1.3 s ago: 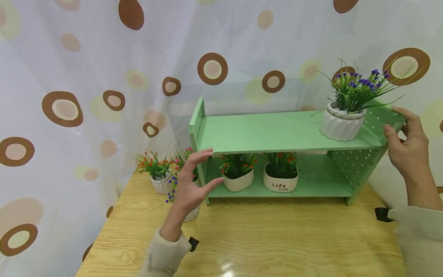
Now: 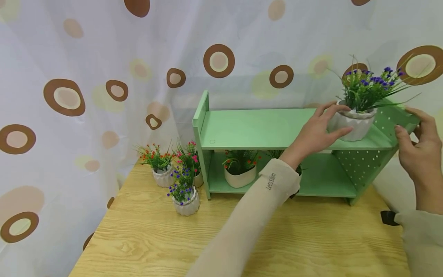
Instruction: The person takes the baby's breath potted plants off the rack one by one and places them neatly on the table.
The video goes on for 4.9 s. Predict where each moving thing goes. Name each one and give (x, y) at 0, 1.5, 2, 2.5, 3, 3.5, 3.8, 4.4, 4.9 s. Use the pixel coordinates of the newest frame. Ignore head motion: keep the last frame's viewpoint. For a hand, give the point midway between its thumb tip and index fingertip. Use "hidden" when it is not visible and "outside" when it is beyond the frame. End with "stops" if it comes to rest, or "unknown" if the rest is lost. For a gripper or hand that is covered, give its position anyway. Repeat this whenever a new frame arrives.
purple flowers in ribbed white pot: (359, 109) (336, 110) (318, 109) (299, 111) (280, 117) (261, 125) (253, 131) (227, 152) (201, 172)
left hand: (350, 120) (327, 121) (312, 122) (293, 127) (274, 131) (258, 136) (252, 141) (231, 165) (202, 177)

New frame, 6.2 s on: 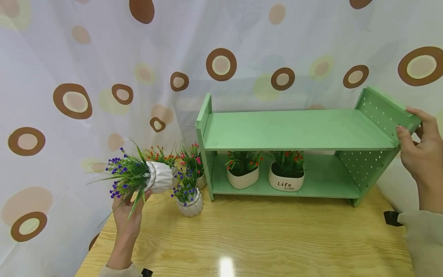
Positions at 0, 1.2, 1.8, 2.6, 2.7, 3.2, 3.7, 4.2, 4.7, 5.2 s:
purple flowers in ribbed white pot: (144, 176) (150, 186) (154, 191) (159, 194) stops
left hand: (153, 181) (155, 194) (159, 196) (162, 199) (162, 199) (164, 201) (164, 200) (161, 196) (159, 186) (194, 182)

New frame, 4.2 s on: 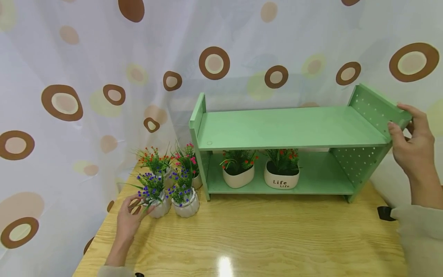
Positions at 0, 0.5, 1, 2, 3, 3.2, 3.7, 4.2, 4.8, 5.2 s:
orange flowers in plain oval pot: (238, 169) (238, 169) (238, 169) (238, 169) (240, 171) (240, 172) (241, 179) (238, 192) (236, 202) (237, 207)
left hand: (156, 198) (154, 187) (189, 182) (235, 169) (239, 175) (239, 177) (238, 185) (236, 195) (233, 202) (233, 206)

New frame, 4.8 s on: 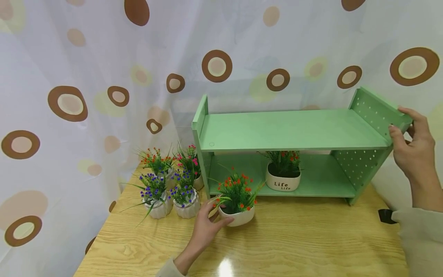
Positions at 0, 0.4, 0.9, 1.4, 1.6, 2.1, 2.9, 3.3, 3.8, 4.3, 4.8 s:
orange flowers in plain oval pot: (237, 203) (238, 208) (238, 212) (238, 213) (238, 213) (236, 214) stops
left hand: (234, 203) (234, 207) (236, 211) (235, 216) (235, 213) (232, 213) (229, 215) (229, 215) (221, 179) (209, 130) (209, 125)

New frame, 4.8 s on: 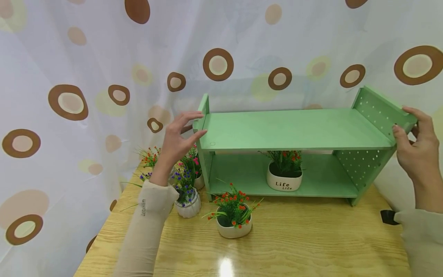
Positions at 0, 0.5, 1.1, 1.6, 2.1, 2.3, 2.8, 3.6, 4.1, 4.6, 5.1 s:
orange flowers in oval 'Life' pot: (284, 172) (284, 172) (284, 172) (284, 172) (284, 171) (284, 171) (284, 173) (285, 183) (285, 196) (285, 203) (281, 209)
right hand: (399, 117) (400, 116) (386, 141) (307, 172) (298, 172) (298, 172) (298, 176) (301, 190) (303, 201) (303, 207) (298, 214)

